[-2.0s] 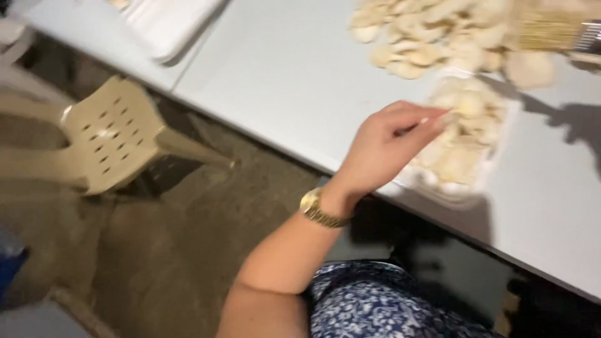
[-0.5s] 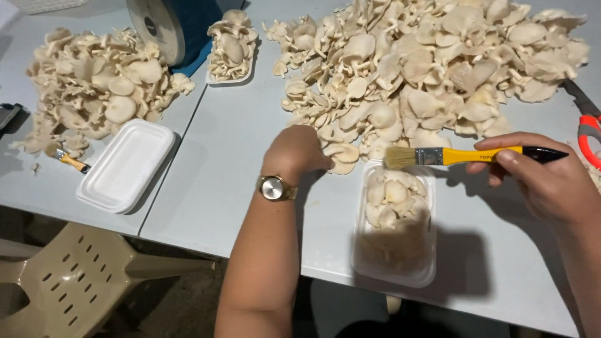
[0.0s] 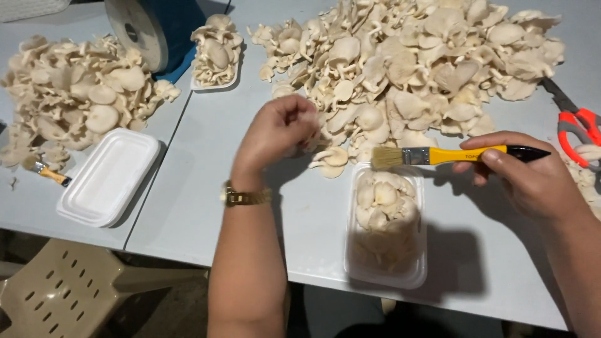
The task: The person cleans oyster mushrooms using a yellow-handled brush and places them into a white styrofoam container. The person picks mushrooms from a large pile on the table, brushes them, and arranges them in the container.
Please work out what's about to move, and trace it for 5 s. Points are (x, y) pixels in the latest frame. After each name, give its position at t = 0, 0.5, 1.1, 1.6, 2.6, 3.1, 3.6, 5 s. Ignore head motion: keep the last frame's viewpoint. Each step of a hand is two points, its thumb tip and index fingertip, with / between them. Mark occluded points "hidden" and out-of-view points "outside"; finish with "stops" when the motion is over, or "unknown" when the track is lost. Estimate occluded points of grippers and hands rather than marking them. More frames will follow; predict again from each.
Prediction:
yellow-handled brush: (451, 156) (453, 146) (465, 139) (471, 131) (480, 130) (474, 134) (468, 135) (479, 129)
oyster mushroom: (314, 123) (369, 138) (374, 136) (366, 120) (382, 171) hidden hidden hidden
left hand: (317, 124)/(318, 125) (375, 152)/(386, 128) (369, 153)/(378, 136) (356, 127)/(369, 116) (379, 173)/(392, 164) (387, 198)/(389, 198) (298, 130)/(294, 127) (358, 133)/(367, 125)
right hand: (483, 152)/(464, 147) (491, 152)/(471, 140) (501, 143)/(482, 134) (506, 134)/(486, 128) (514, 130)/(496, 124) (507, 132)/(489, 128) (500, 133)/(483, 130) (514, 132)/(494, 125)

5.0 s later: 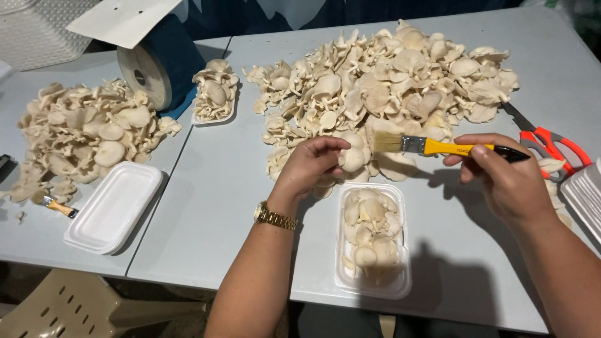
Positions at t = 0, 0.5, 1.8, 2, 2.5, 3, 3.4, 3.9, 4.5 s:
yellow-handled brush: (445, 147) (427, 161) (448, 149) (448, 149) (448, 151) stops
oyster mushroom: (352, 157) (354, 161) (371, 200) (373, 208) (380, 214) hidden hidden hidden hidden
left hand: (340, 155)/(348, 148) (347, 158)/(359, 146) (382, 208)/(376, 202) (378, 220)/(378, 209) (378, 217)/(379, 217) (324, 151)/(329, 150) (292, 148)/(291, 155) (288, 146)/(292, 154) (280, 131)/(281, 121)
right hand: (474, 148)/(457, 143) (456, 161)/(440, 154) (476, 145)/(461, 142) (475, 145)/(460, 143) (474, 147)/(459, 144) stops

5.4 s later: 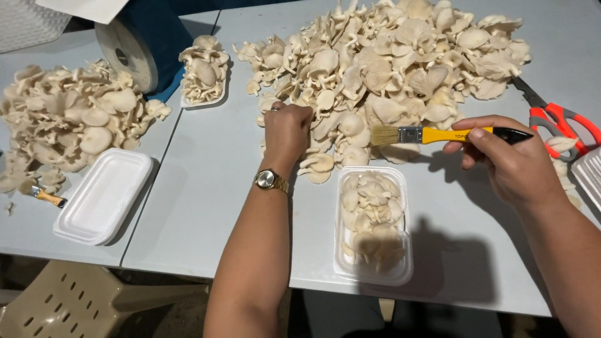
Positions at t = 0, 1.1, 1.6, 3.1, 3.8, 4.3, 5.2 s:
yellow-handled brush: (443, 135) (443, 136) (443, 136) (438, 141) (459, 127) (457, 128) (446, 136)
left hand: (292, 124)/(298, 132) (280, 108)/(282, 107) (306, 116)/(309, 116) (362, 155)/(363, 138) (406, 254)/(398, 251) (307, 130)/(311, 128) (300, 107)/(307, 108)
right hand: (471, 131)/(456, 128) (471, 132)/(456, 128) (471, 133)/(455, 129) (475, 140)/(457, 133) (492, 125)/(474, 121) (489, 125)/(471, 122) (480, 136)/(461, 129)

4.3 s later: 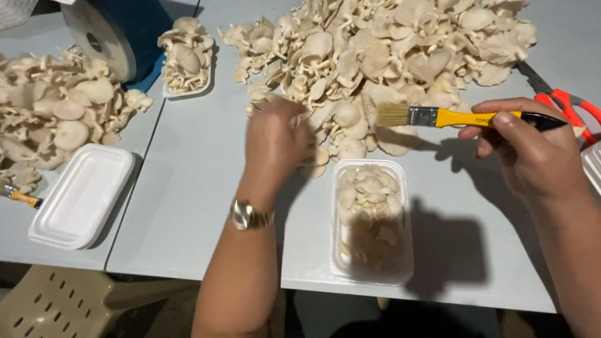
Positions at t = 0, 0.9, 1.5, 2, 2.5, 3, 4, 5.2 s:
yellow-handled brush: (461, 118) (449, 127) (446, 127) (433, 139) (471, 107) (468, 112) (464, 115) (450, 127)
oyster mushroom: hidden (300, 102) (353, 128) (353, 143) (358, 139) (373, 187) hidden hidden
left hand: (300, 123)/(304, 120) (292, 97)/(299, 98) (350, 148)/(359, 116) (357, 155)/(364, 129) (354, 151)/(359, 120) (348, 194)/(391, 176) (290, 113)/(294, 104) (327, 122)/(338, 120)
right hand: (496, 114)/(477, 111) (486, 127)/(466, 119) (482, 123)/(462, 118) (474, 137)/(450, 127) (508, 104)/(489, 102) (505, 107)/(486, 105) (500, 110)/(480, 107) (486, 127)/(465, 119)

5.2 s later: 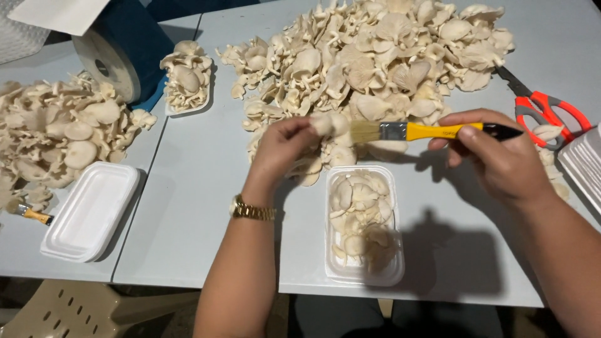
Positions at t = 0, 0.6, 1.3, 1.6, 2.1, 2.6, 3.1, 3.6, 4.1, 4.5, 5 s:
yellow-handled brush: (429, 131) (441, 119) (441, 122) (440, 123) (440, 122) (434, 126) (435, 127) (420, 140) (438, 125) stops
oyster mushroom: (325, 125) (344, 137) (355, 170) (380, 210) (368, 207) stops
oyster mushroom: hidden hidden hidden hidden hidden hidden (303, 125) (339, 146) (358, 200) hidden hidden
left hand: (315, 132)/(325, 130) (333, 144)/(342, 135) (365, 174)/(363, 181) (359, 218)/(368, 221) (292, 133)/(304, 136) (291, 132)/(293, 138) (296, 127)/(301, 117) (336, 148)/(344, 134) (369, 203)/(377, 201) (387, 238)/(378, 249) (311, 134)/(318, 131)
right hand: (461, 130)/(442, 123) (474, 116)/(456, 114) (470, 115)/(453, 115) (469, 116)/(452, 116) (470, 115)/(453, 116) (462, 119)/(446, 118) (468, 121)/(448, 120) (450, 134)/(430, 130) (469, 118)/(450, 117) stops

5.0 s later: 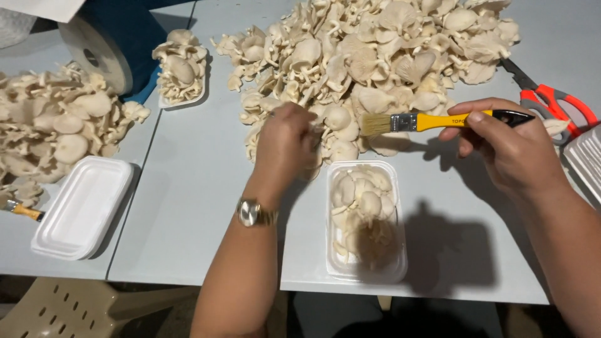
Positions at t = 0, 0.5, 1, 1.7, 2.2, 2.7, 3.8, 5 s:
yellow-handled brush: (439, 121) (436, 123) (439, 121) (424, 133) (441, 118) (439, 119) (439, 120) (433, 133)
small oyster mushroom: hidden hidden (282, 117) (340, 135) (340, 179) (360, 243) hidden hidden
small oyster mushroom: hidden hidden hidden hidden hidden hidden (300, 114) (382, 238)
left hand: (312, 128)/(319, 124) (301, 112)/(302, 108) (274, 112)/(279, 109) (339, 138)/(344, 129) (342, 178)/(345, 172) (359, 254)/(356, 238) (296, 109)/(297, 102) (389, 273)/(378, 281)
right hand: (471, 114)/(452, 113) (467, 115)/(448, 114) (471, 114)/(452, 113) (459, 129)/(436, 122) (474, 111)/(455, 111) (471, 112)/(451, 112) (470, 115)/(451, 112) (470, 127)/(446, 122)

